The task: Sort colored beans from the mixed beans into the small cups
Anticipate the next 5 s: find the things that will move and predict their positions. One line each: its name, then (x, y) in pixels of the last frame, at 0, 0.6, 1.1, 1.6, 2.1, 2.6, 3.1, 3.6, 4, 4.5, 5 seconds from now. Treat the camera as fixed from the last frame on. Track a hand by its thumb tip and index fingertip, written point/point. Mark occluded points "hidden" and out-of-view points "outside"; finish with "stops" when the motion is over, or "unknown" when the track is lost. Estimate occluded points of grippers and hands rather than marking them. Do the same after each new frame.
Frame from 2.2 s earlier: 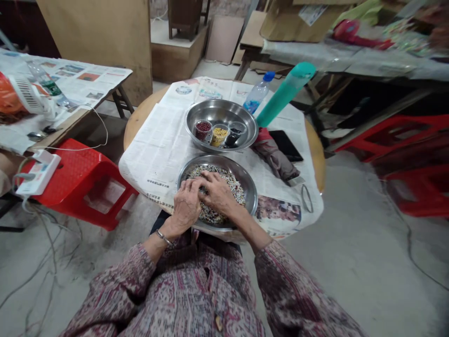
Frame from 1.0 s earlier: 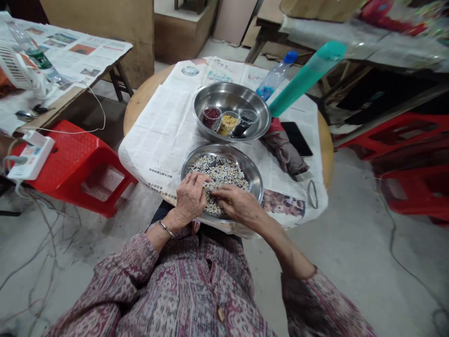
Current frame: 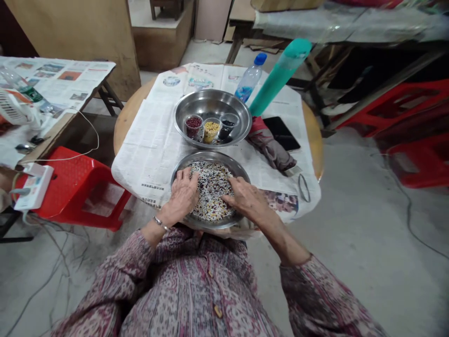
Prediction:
left hand: (196, 191)/(200, 176) (200, 200)/(209, 191) (195, 206)/(200, 208) (191, 187)/(199, 184) (219, 203)/(221, 201) (194, 191)/(196, 192) (203, 174)/(209, 166) (190, 201)/(198, 204) (189, 194)/(198, 193) (191, 193)/(198, 188) (191, 196)/(198, 194)
right hand: (224, 194)/(224, 184) (213, 199)/(207, 198) (213, 207)/(209, 209) (203, 187)/(200, 183) (234, 191)/(223, 185) (208, 213)/(201, 208) (219, 176)/(216, 170) (200, 210)/(193, 209) (220, 188)/(217, 186) (201, 187)/(193, 185) (201, 196)/(195, 196)

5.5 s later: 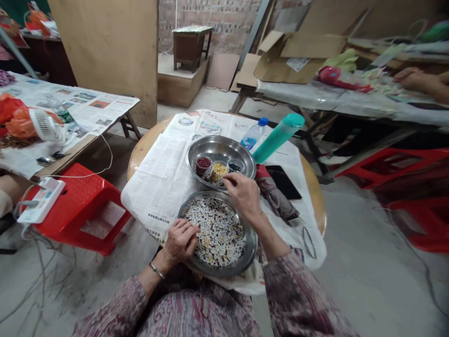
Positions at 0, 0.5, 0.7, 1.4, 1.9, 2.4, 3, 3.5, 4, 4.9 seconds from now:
yellow bean: (224, 178) (217, 168) (216, 167) (220, 168) hidden hidden hidden hidden hidden hidden
left hand: (196, 235)/(201, 234) (196, 236)/(201, 234) (196, 235)/(201, 234) (197, 235)/(201, 234) (196, 233)/(201, 233) (195, 233)/(201, 234) (191, 228)/(197, 223) (191, 228)/(199, 226) (191, 228)/(199, 225) (189, 224)/(198, 223)
right hand: (224, 180)/(220, 180) (218, 168)/(216, 168) (218, 167)/(216, 167) (222, 170)/(219, 170) (211, 219)/(208, 220) (218, 223)/(212, 222) (196, 242)/(188, 231) (215, 213)/(215, 205) (211, 250)/(206, 251) (212, 231)/(208, 229)

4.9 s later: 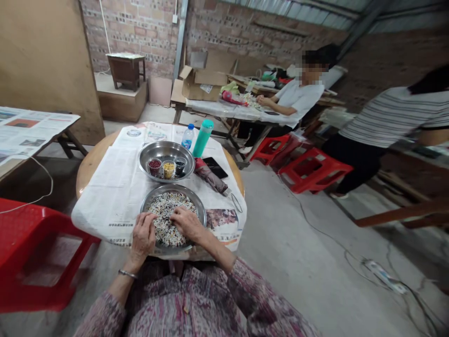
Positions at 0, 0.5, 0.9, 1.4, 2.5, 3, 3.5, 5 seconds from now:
left hand: (151, 221)/(158, 217) (151, 221)/(159, 218) (161, 224)/(165, 221) (183, 231)/(187, 232) (176, 210)/(178, 213) (177, 229)/(181, 229) (184, 214)/(184, 200) (187, 215)/(193, 210)
right hand: (173, 222)/(170, 222) (183, 220)/(181, 222) (189, 225)/(188, 228) (195, 226)/(190, 226) stops

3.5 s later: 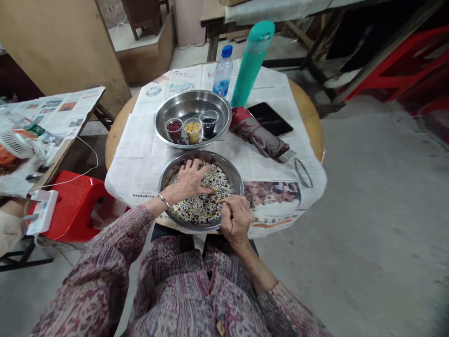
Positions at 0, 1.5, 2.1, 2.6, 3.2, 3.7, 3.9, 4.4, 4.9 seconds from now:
left hand: (210, 187)/(210, 169) (212, 189)/(221, 182) (195, 193)/(200, 195) (200, 196)/(207, 191) (214, 201)/(220, 204) (200, 178)/(204, 180) (194, 197)/(195, 187) (200, 183)/(206, 183) (193, 216)/(193, 194)

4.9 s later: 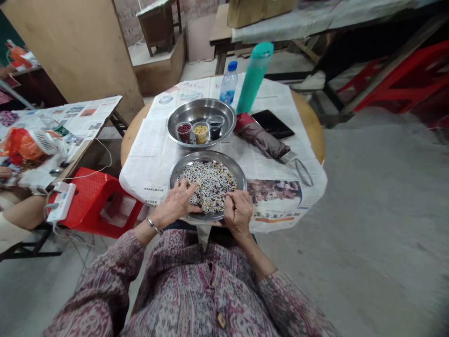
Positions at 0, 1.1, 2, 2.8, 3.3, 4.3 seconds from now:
left hand: (199, 209)/(199, 188) (198, 178)/(204, 176) (187, 189)/(195, 185) (184, 188)/(187, 173) (188, 187)/(192, 180) (182, 180)/(183, 176)
right hand: (228, 197)/(223, 199) (228, 197)/(222, 198) (194, 195)/(192, 190) (199, 209)/(194, 203) (219, 189)/(212, 187) (214, 192)/(213, 185)

